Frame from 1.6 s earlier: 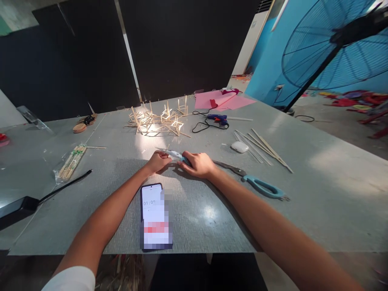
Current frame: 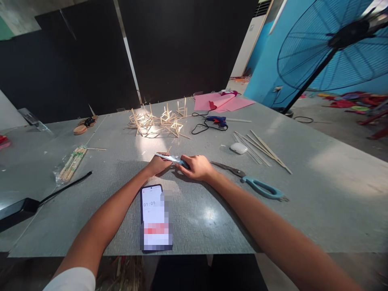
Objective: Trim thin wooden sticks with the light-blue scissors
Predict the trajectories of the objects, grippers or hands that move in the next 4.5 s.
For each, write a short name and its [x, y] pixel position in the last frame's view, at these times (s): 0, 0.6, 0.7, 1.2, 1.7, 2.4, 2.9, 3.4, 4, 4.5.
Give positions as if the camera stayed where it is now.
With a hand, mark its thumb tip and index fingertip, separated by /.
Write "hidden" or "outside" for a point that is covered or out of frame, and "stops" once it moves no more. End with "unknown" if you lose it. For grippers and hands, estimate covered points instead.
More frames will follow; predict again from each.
light-blue-handled scissor blade: [179, 161] [194, 144] [192, 145] [178, 161] [179, 159] [178, 162] [193, 144] [175, 162] [187, 147] [176, 160]
right hand: [177, 166]/[183, 164] [187, 149]/[192, 155] [188, 150]/[191, 155] [177, 167]/[183, 166] [177, 162]/[184, 163] [176, 167]/[183, 167] [190, 147]/[193, 154] [174, 168]/[181, 166] [184, 152]/[187, 154] [175, 166]/[182, 165]

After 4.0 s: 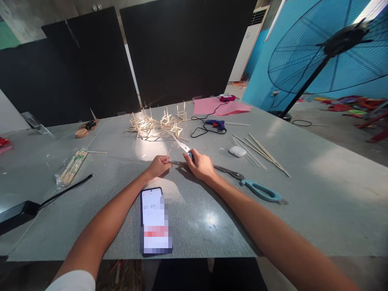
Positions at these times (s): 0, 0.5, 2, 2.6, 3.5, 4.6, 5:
light-blue-handled scissor blade: [187, 150] [176, 164] [189, 149] [178, 160] [178, 163] stops
right hand: [184, 155]/[187, 157] [175, 169]/[182, 168] [186, 154]/[186, 158] [177, 164]/[182, 165] [176, 168]/[183, 171] [177, 171]/[186, 171] [179, 171]/[187, 171]

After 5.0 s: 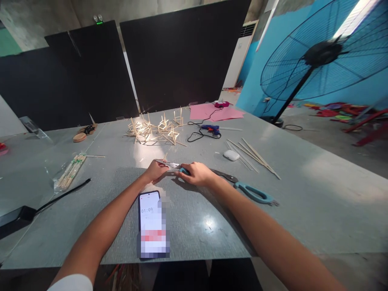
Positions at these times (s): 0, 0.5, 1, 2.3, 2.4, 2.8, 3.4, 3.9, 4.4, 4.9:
light-blue-handled scissor blade: [178, 167] [189, 154] [180, 163] [179, 164] [179, 164] [191, 152] [176, 167] [190, 153] [176, 167] [185, 155]
left hand: [170, 169]/[167, 170] [169, 169]/[160, 167] [170, 169]/[160, 167] [170, 168]/[160, 167] [171, 168]/[160, 167] [171, 169]/[160, 168] [171, 169]/[171, 169] [170, 169]/[160, 169] [170, 169]/[172, 168] [170, 170]/[160, 169]
right hand: [177, 174]/[184, 175] [184, 158]/[191, 162] [176, 168]/[183, 169] [175, 169]/[184, 171] [174, 168]/[183, 171] [184, 156]/[191, 162] [173, 172]/[182, 172] [185, 157]/[192, 163] [172, 172]/[181, 173] [181, 161]/[188, 164]

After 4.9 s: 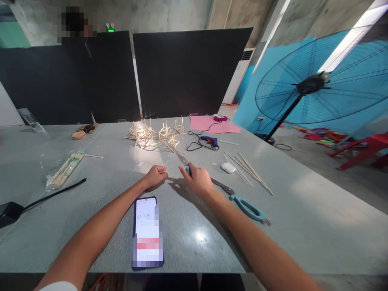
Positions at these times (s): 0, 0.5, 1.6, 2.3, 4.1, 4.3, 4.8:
light-blue-handled scissor blade: [185, 163] [174, 176] [190, 162] [176, 172] [172, 172] [188, 163] [174, 174]
right hand: [181, 169]/[186, 172] [170, 180]/[178, 181] [183, 167]/[189, 172] [174, 176]/[180, 178] [171, 176]/[177, 176] [182, 167]/[187, 171] [171, 178]/[177, 177]

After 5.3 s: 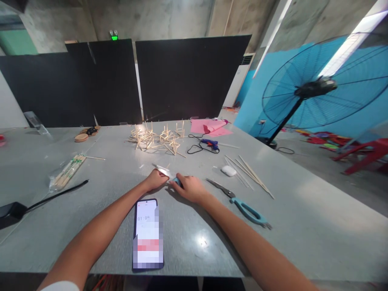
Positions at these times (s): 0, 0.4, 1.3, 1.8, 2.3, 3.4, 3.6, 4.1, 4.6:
light-blue-handled scissor blade: [173, 178] [174, 176] [177, 174] [176, 179] [192, 166] [174, 174] [183, 166] [174, 177] [186, 165]
right hand: [173, 180]/[178, 181] [172, 180]/[178, 180] [175, 178]/[181, 180] [173, 185]/[180, 188] [186, 171]/[190, 177] [173, 179]/[177, 179] [180, 171]/[182, 172] [172, 181]/[177, 180] [182, 171]/[185, 171]

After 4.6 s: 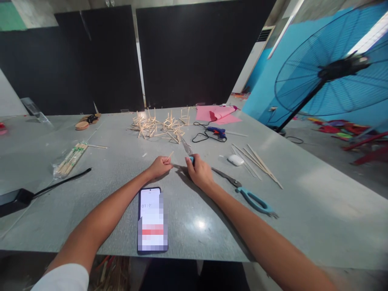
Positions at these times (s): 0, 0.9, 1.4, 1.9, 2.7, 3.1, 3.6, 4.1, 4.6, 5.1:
light-blue-handled scissor blade: [190, 154] [192, 152] [175, 163] [176, 164] [175, 164] [193, 154] [191, 154] [179, 163] stops
right hand: [186, 159]/[188, 159] [187, 158]/[190, 158] [178, 167]/[182, 166] [176, 170]/[180, 169] [175, 172]/[179, 170] [187, 159]/[191, 161] [186, 160]/[190, 162] [179, 167]/[183, 167] stops

